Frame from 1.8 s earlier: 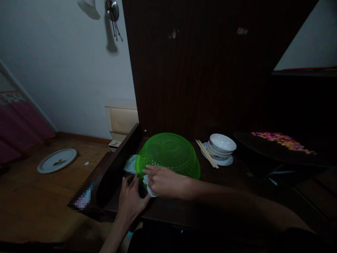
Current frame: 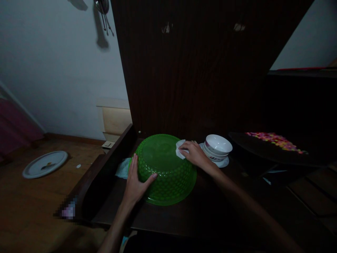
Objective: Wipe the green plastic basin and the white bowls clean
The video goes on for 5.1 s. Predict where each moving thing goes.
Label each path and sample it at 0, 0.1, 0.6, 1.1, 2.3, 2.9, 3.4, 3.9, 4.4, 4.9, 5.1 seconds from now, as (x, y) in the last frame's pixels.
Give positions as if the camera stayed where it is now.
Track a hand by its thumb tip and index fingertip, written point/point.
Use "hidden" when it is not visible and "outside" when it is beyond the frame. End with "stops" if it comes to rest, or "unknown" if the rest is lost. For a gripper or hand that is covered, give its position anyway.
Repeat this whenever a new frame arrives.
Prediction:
white tissue: (181, 149) (179, 146) (170, 137) (171, 143) (164, 136) (168, 155) (167, 162) (159, 137) (154, 153) (150, 163) (146, 148)
right hand: (180, 151)/(177, 151) (180, 148)/(176, 148) (171, 136)/(169, 136) (171, 143)/(169, 144) (166, 135)/(164, 136) (169, 157)/(168, 160) (166, 161)/(166, 164) (162, 136)/(159, 138) (156, 152)/(154, 155) (152, 159)/(149, 163) (148, 145)/(145, 147)

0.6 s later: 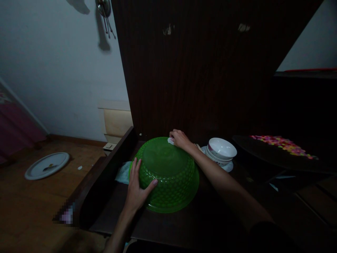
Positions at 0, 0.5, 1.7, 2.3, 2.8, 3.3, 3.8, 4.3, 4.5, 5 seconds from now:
white tissue: (171, 141) (172, 146) (165, 139) (170, 160) (169, 167) (161, 141) (155, 158) (151, 168) (146, 152) (151, 141)
left hand: (153, 178)/(140, 159) (157, 183)/(140, 159) (157, 184)/(142, 160) unknown
right hand: (172, 139)/(170, 139) (173, 146)/(171, 147) (167, 138)/(165, 139) (170, 161)/(170, 165) (167, 166)/(168, 169) (163, 140)/(160, 141) (157, 156)/(155, 159) (153, 164)/(150, 168) (149, 149)/(146, 151) (153, 140)/(151, 140)

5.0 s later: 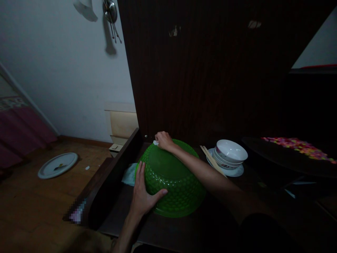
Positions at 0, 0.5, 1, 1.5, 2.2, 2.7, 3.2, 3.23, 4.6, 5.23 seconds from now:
white tissue: (156, 143) (145, 171) (142, 156) (143, 143) (139, 152) hidden hidden hidden (195, 163) (195, 160)
right hand: (158, 142)/(156, 142) (146, 169)/(142, 171) (143, 153)/(140, 154) (146, 136)/(141, 134) (143, 151)/(140, 149) (137, 173)/(133, 173) (137, 170)/(133, 172) (137, 167)/(133, 168) (196, 154)/(194, 149) (193, 161)/(192, 160)

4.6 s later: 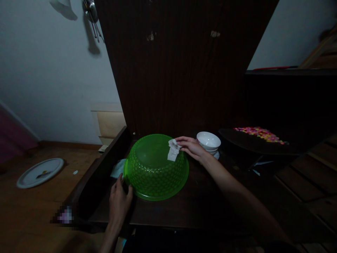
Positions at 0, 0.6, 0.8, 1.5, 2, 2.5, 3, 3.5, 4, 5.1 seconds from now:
green plastic basin: (156, 167) (156, 166) (157, 166) (153, 163) (135, 148) (126, 144) (125, 138) (131, 135) (135, 137) (158, 161)
white tissue: (173, 150) (175, 149) (177, 148) (196, 166) (209, 174) (212, 179) stops
left hand: (129, 184)/(122, 174) (129, 182)/(114, 176) (130, 184)/(124, 176) (121, 164)/(129, 160) (101, 150)/(110, 151) (87, 140)/(95, 139) (91, 137)/(103, 139) (101, 142)/(109, 147) (108, 142)/(114, 146) (138, 184)/(145, 183)
right hand: (176, 144)/(175, 140) (176, 151)/(175, 150) (176, 152)/(176, 150) (195, 165)/(193, 163) (209, 171)/(207, 169) (213, 177)/(211, 170) (172, 167)/(170, 159) (163, 168)/(164, 163) (169, 163)/(167, 157) (191, 156)/(190, 153)

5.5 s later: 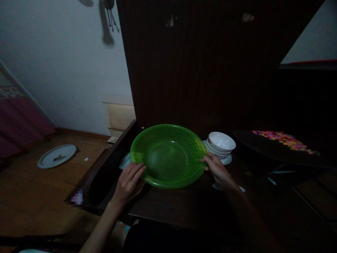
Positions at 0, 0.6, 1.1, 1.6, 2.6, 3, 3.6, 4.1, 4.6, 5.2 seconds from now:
light blue cloth: (125, 162) (129, 159) (160, 142) (179, 160) (158, 150) (156, 168) (174, 147) (153, 151) (172, 144) (177, 170)
left hand: (142, 176)/(147, 168) (125, 168)/(128, 166) (156, 163)/(161, 146) (176, 175)/(180, 151) (139, 156)/(133, 148) (138, 157)/(136, 149) (134, 153)/(133, 146) (148, 181)/(147, 169) (155, 187)/(146, 171) (156, 187)/(147, 172)
right hand: (201, 158)/(201, 155) (202, 158)/(206, 148) (185, 152)/(171, 151) (182, 148)/(175, 148) (157, 157)/(153, 153) (162, 176)/(153, 178) (179, 147)/(180, 150) (157, 155)/(152, 156) (175, 150)/(171, 151) (177, 171)/(177, 175)

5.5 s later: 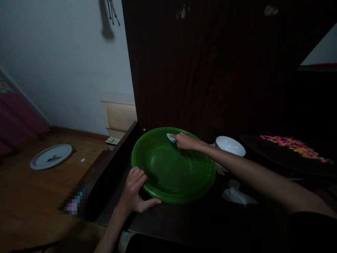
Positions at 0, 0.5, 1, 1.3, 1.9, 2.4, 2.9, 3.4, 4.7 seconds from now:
light blue cloth: (172, 138) (165, 163) (182, 166) (172, 135) (174, 185) (168, 144) (153, 147) (157, 180) (154, 141)
left hand: (161, 201)/(151, 182) (161, 202)/(157, 176) (161, 201)/(155, 179) (161, 202)/(155, 179) (161, 201)/(154, 180) (152, 193)/(133, 161) (145, 175)/(130, 158) (153, 194)/(130, 159) (154, 192)/(130, 160)
right hand: (178, 143)/(170, 143) (171, 174)/(160, 169) (183, 162)/(184, 165) (179, 141)/(171, 139) (173, 186)/(175, 189) (166, 141)/(165, 145) (149, 149)/(144, 151) (152, 179)/(150, 185) (149, 140)/(145, 144)

